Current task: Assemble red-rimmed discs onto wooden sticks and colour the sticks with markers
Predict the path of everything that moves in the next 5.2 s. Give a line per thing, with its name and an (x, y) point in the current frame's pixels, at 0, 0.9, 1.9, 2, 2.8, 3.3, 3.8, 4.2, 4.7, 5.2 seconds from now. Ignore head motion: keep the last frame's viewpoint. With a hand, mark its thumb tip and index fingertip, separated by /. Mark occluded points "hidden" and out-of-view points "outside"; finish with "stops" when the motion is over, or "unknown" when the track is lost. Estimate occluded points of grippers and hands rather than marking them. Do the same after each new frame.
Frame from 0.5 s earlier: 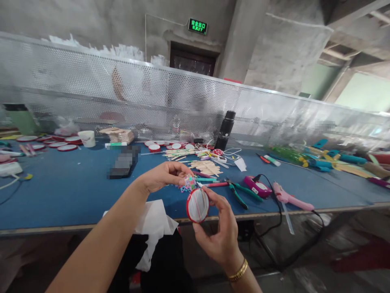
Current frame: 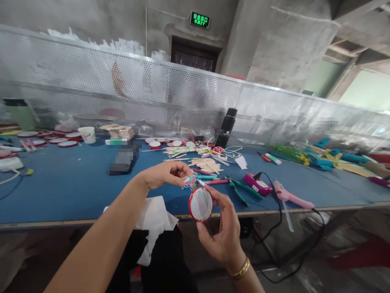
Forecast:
red-rimmed white disc: (200, 204) (199, 206) (198, 206) (198, 205) (193, 186) (191, 186) (188, 186) (187, 186) (192, 181) (190, 182)
left hand: (187, 187)/(190, 178) (186, 187)/(192, 180) (187, 187)/(193, 180) (187, 186)/(193, 180) (186, 162)/(186, 164) (188, 164)/(184, 166) (188, 166)/(183, 167) (187, 165)/(182, 167) (181, 150)/(184, 162) (185, 160)/(180, 167)
right hand: (200, 219)/(211, 193) (199, 220)/(208, 195) (199, 221)/(208, 196) (199, 221)/(209, 196) (190, 194)/(201, 180) (188, 195)/(198, 180) (186, 195)/(195, 180) (186, 195)/(193, 180) (189, 191)/(199, 175) (186, 193)/(199, 175)

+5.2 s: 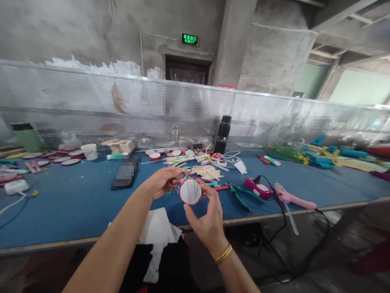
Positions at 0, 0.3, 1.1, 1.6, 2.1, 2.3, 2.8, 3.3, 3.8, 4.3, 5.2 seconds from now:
red-rimmed white disc: (190, 192) (189, 192) (196, 186) (188, 168) (157, 154) (152, 155) (154, 157) (154, 158) (155, 154) stops
left hand: (185, 170)/(180, 177) (184, 172)/(180, 175) (178, 166)/(175, 166) (162, 158)/(161, 169) (169, 169)/(172, 180) (168, 173)/(171, 176) (170, 172)/(173, 178) (171, 170)/(177, 179) (186, 178)/(186, 181) (185, 168)/(186, 167) (171, 156)/(172, 157)
right hand: (188, 203)/(199, 184) (188, 204)/(198, 184) (193, 196)/(204, 180) (187, 176)/(194, 162) (155, 157)/(160, 151) (149, 157)/(156, 151) (151, 159)/(159, 154) (151, 160)/(158, 151) (175, 154)/(177, 149) (183, 175)/(181, 167) (228, 229)/(237, 240)

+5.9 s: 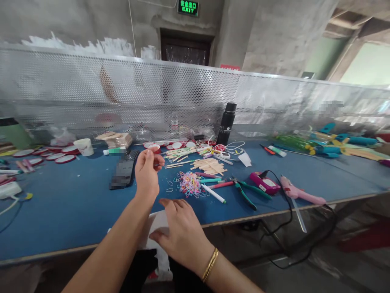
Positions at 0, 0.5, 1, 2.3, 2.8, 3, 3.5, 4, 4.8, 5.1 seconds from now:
red-rimmed white disc: (219, 148) (219, 148) (219, 148) (219, 148) (216, 145) (212, 125) (170, 169) (178, 177) (188, 183) (170, 165)
left hand: (153, 149)/(158, 152) (156, 141)/(162, 141) (183, 176)/(179, 186) (182, 178)/(189, 180) (181, 178)/(189, 180) (182, 167)/(184, 164) (175, 167)/(172, 158) (181, 166)/(183, 167) (182, 171)/(187, 170) (163, 153)/(171, 151)
right hand: (153, 234)/(157, 206) (135, 240)/(142, 223) (193, 179)/(204, 192) (189, 141)/(192, 136) (216, 140)/(220, 138) (211, 128)/(212, 129) (174, 182)/(172, 171) (176, 190)/(190, 164) (175, 192)/(192, 163) (216, 187)/(224, 174)

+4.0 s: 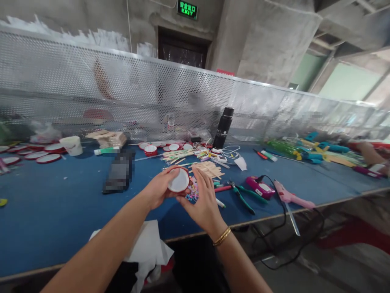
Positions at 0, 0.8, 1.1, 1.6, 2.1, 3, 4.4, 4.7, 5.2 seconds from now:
red-rimmed white disc: (178, 180) (190, 186) (173, 167) (170, 172) (171, 175) (173, 178) (163, 169) (162, 168) (159, 167)
left hand: (183, 170)/(185, 171) (186, 175)/(191, 174) (165, 155)/(173, 153) (169, 155)/(169, 162) (169, 156)/(173, 163) (177, 167)/(173, 168) (169, 162)/(166, 162) (166, 160)/(162, 159) (161, 159)/(158, 159)
right hand: (178, 195)/(193, 167) (178, 197)/(196, 167) (219, 191)/(229, 178) (171, 279)/(167, 276) outside (166, 187)/(168, 163) (173, 172)/(180, 153) (191, 167)/(190, 169) (174, 185)/(171, 187)

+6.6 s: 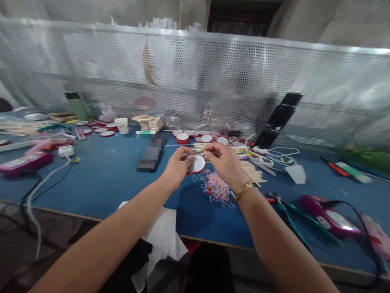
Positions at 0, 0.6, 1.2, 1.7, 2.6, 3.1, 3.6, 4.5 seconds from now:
red-rimmed white disc: (196, 164) (198, 165) (197, 165) (196, 158) (192, 156) (194, 158) (194, 158) (189, 152)
left hand: (197, 160)/(194, 155) (206, 154)/(199, 158) (200, 155)/(196, 160) unknown
right hand: (206, 152)/(203, 151) (203, 154)/(200, 155) (200, 153)/(201, 154) (210, 153)/(200, 146) (190, 170)/(195, 145) (190, 175)/(195, 148) (189, 175)/(195, 149) (191, 161)/(196, 153)

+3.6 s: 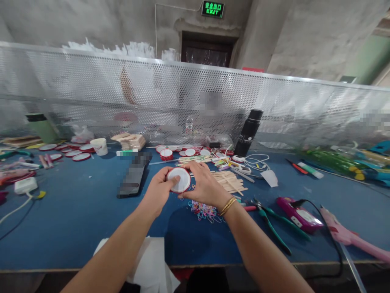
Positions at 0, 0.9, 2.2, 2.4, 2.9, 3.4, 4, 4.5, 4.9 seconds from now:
red-rimmed white disc: (179, 180) (175, 174) (175, 176) (176, 178) (175, 181) (179, 185) (179, 182) (170, 180) (172, 183)
left hand: (182, 176)/(180, 172) (180, 170)/(175, 167) (178, 171)/(176, 170) (180, 172)/(177, 172) (172, 178)/(177, 175) (181, 178)/(181, 180) (179, 175)/(181, 178) (175, 175)/(175, 181) (174, 180)/(175, 181)
right hand: (176, 198)/(180, 171) (177, 183)/(182, 174) (200, 178)/(198, 180) (196, 184)/(198, 185) (193, 173)/(194, 176) (184, 175)/(185, 178) (185, 175)/(187, 177) (183, 184)/(184, 187) (182, 184)/(173, 185)

